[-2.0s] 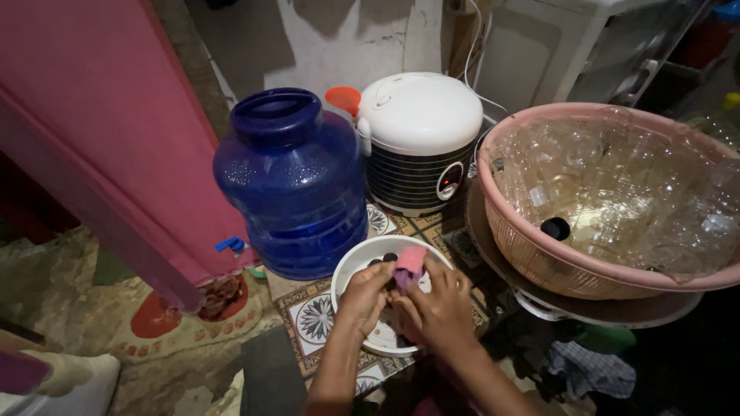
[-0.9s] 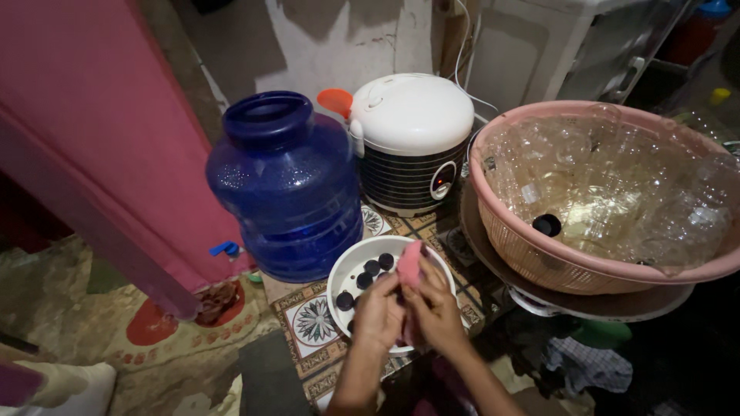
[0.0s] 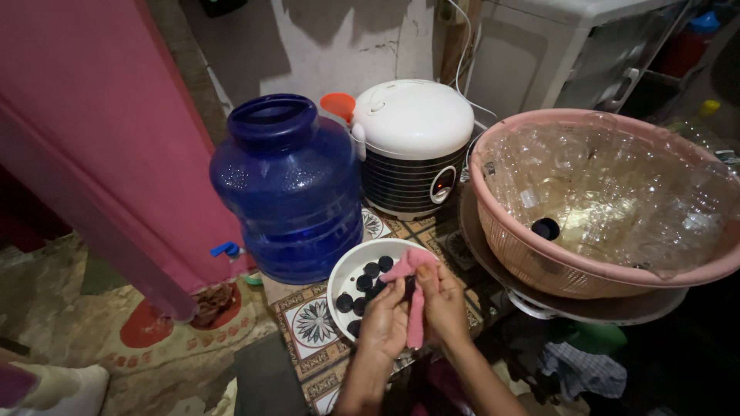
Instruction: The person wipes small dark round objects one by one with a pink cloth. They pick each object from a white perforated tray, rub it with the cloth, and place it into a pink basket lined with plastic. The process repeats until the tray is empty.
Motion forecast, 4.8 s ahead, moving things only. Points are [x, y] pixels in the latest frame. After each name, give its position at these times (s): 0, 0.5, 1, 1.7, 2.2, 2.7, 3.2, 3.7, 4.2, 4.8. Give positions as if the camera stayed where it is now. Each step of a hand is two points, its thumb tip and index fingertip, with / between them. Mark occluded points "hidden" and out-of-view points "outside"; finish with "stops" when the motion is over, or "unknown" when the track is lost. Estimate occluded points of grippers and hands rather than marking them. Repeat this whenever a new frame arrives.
pink and purple cloth: [414, 283] [411, 308] [413, 296] [404, 281] [445, 282] [436, 300] [412, 300] [409, 293] [405, 295] [407, 279]
black bottle cap: [408, 285] [417, 279] [546, 227] hidden hidden hidden hidden hidden hidden hidden
left hand: [399, 279]/[407, 273] [403, 276]/[414, 270] [403, 268]/[408, 258] [393, 264]/[395, 248] [399, 325]/[405, 309] [397, 282]/[401, 272] [404, 284]/[405, 266] [399, 278]/[406, 270] [398, 278]/[403, 270] [389, 274]/[392, 271]
right hand: [421, 269]/[415, 260] [410, 295]/[430, 260] [540, 243]/[547, 229] [480, 280]/[489, 251] [465, 266]/[458, 258] [456, 267]/[446, 269] [414, 285]/[403, 279] [410, 303]/[407, 288] [404, 298]/[405, 283] [411, 294]/[408, 278]

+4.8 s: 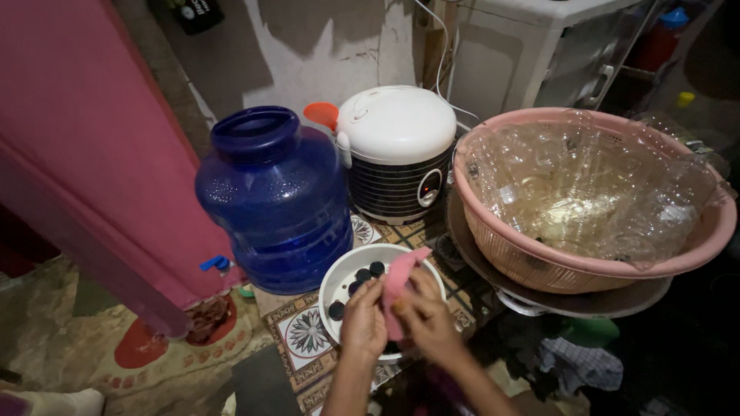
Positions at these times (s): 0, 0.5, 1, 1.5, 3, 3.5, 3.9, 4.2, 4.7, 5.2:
pink and purple cloth: [398, 287] [408, 295] [409, 297] [415, 299] [431, 288] [407, 302] [397, 303] [392, 286] [434, 269] [431, 303]
black bottle cap: hidden [399, 294] [401, 292] [402, 290] [410, 289] [417, 286] [527, 227] hidden hidden hidden
left hand: [380, 282]/[383, 279] [391, 292]/[396, 284] [396, 291]/[404, 290] [391, 283]/[400, 279] [404, 290]/[409, 285] [410, 288]/[412, 283] [389, 278]/[389, 258] [383, 268]/[382, 244] [384, 301]/[387, 289] [394, 298]/[395, 290]
right hand: [403, 301]/[400, 285] [409, 282]/[399, 275] [414, 279]/[407, 267] [421, 274]/[411, 266] [424, 276]/[432, 264] [414, 298]/[418, 265] [519, 241]/[528, 229] [476, 261]/[486, 236] [444, 264]/[440, 248] [440, 270]/[429, 272]

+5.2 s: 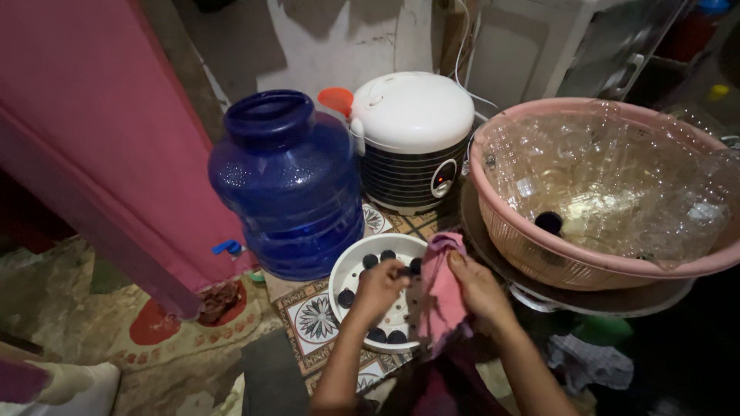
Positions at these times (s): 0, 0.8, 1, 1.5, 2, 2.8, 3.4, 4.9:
pink and purple cloth: [441, 289] [418, 282] [423, 290] [396, 298] [408, 302] [426, 292] [405, 282] [407, 288]
black bottle cap: [404, 273] [390, 256] [391, 255] hidden hidden [406, 270] hidden [540, 218]
left hand: [402, 283]/[403, 275] [385, 257]/[388, 243] [386, 257]/[388, 243] [394, 263]/[399, 252] [408, 275]/[413, 263] [396, 262]/[396, 259] [397, 275]/[405, 264] [392, 257]/[399, 249]
right hand: [451, 256]/[439, 258] [428, 267]/[426, 246] [428, 258]/[426, 248] [406, 278]/[410, 247] [426, 282]/[427, 263] [455, 262]/[454, 253] [419, 274]/[410, 262] [530, 230]/[537, 216]

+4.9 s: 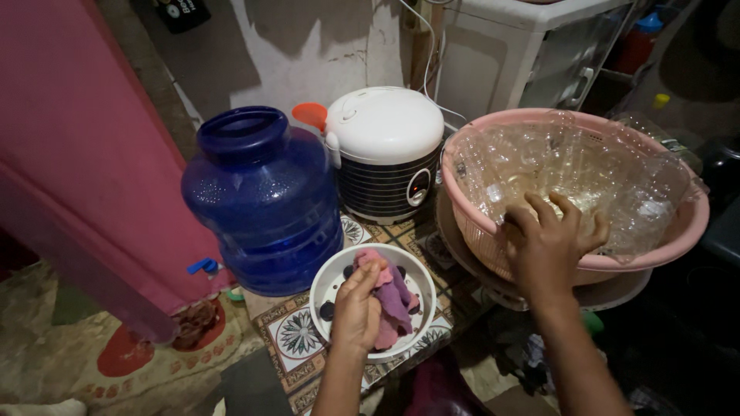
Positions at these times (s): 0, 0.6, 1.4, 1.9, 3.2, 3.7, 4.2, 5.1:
pink and purple cloth: [390, 297] [389, 277] [412, 302] [398, 295] [398, 286] [412, 300] [418, 300] [394, 297]
black bottle cap: hidden hidden hidden [376, 289] hidden [398, 290] [402, 295] [498, 224]
left hand: [373, 268]/[380, 260] [372, 263]/[378, 250] [358, 304]/[360, 298] [371, 282]/[377, 275] [378, 283]/[384, 277] [384, 285]/[393, 276] [387, 287]/[398, 278] [384, 268]/[395, 260]
right hand: [502, 234]/[507, 220] [428, 278]/[441, 241] [424, 262]/[416, 272] [388, 302]/[394, 299] [395, 300]/[392, 296] [416, 274]/[406, 269] [416, 273]/[408, 266] [483, 239]/[495, 215]

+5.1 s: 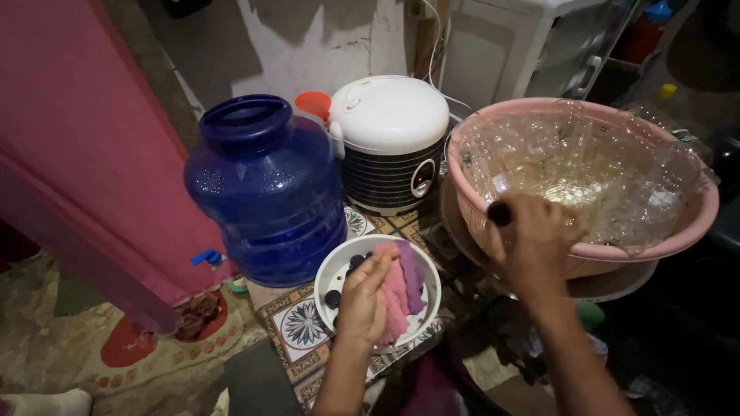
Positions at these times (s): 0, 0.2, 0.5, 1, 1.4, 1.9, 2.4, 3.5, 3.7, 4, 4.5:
pink and purple cloth: [395, 287] [385, 283] [369, 281] [428, 269] [427, 272] [402, 301] [390, 313] [400, 283] [411, 273] [397, 279] [398, 277]
black bottle cap: [499, 214] [520, 208] hidden hidden hidden hidden hidden hidden hidden hidden hidden
black bottle cap: hidden [412, 289] [412, 289] [412, 289] [394, 275] [371, 257] hidden hidden [407, 279] hidden hidden
left hand: [385, 258]/[395, 250] [371, 257]/[378, 247] [357, 257]/[361, 246] [392, 270]/[389, 263] [414, 283]/[412, 279] [366, 262]/[368, 246] [382, 274]/[389, 265] [398, 285]/[405, 279] [402, 285]/[408, 284] [389, 283]/[396, 280] [386, 280]/[395, 275]
right hand: [485, 229]/[497, 204] [503, 224]/[511, 215] [491, 231]/[496, 226] [445, 253]/[444, 239] [450, 246]/[447, 234] [412, 262]/[407, 262] [387, 298]/[396, 283] [401, 273]/[394, 264] [423, 255]/[409, 250] [394, 272]/[390, 260] [389, 275]/[393, 259]

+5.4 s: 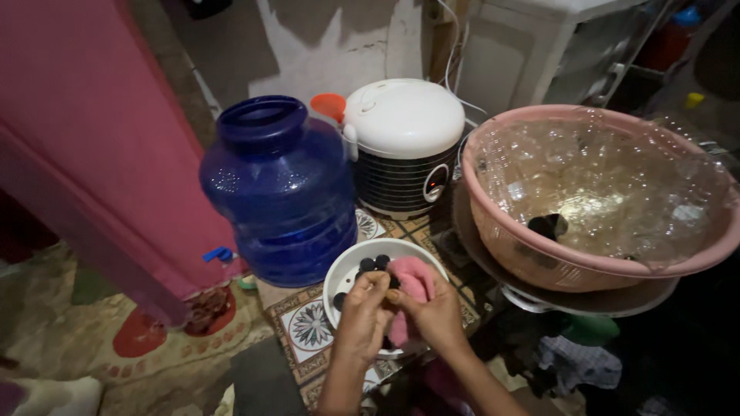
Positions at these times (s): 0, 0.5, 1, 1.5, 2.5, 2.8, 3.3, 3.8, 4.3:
pink and purple cloth: [410, 289] [410, 283] [420, 281] [412, 288] [476, 271] [521, 235] [479, 266] [432, 262] [396, 288]
black bottle cap: [392, 282] [397, 275] [403, 275] [397, 290] [459, 236] [526, 201] hidden hidden hidden
black bottle cap: hidden hidden hidden hidden hidden hidden [406, 271] [376, 257] [375, 265]
left hand: [384, 278]/[387, 276] [391, 276]/[400, 267] [397, 273]/[402, 261] [391, 271]/[402, 265] [420, 255]/[422, 240] [417, 256]/[422, 246] [402, 284]/[403, 267] [380, 259]/[381, 251] [380, 278]/[386, 269]
right hand: [391, 292]/[400, 266] [393, 285]/[408, 264] [399, 287]/[412, 261] [403, 297]/[407, 269] [467, 249]/[477, 235] [518, 218]/[543, 194] [475, 232]/[488, 211] [441, 244]/[451, 221] [397, 292]/[402, 248]

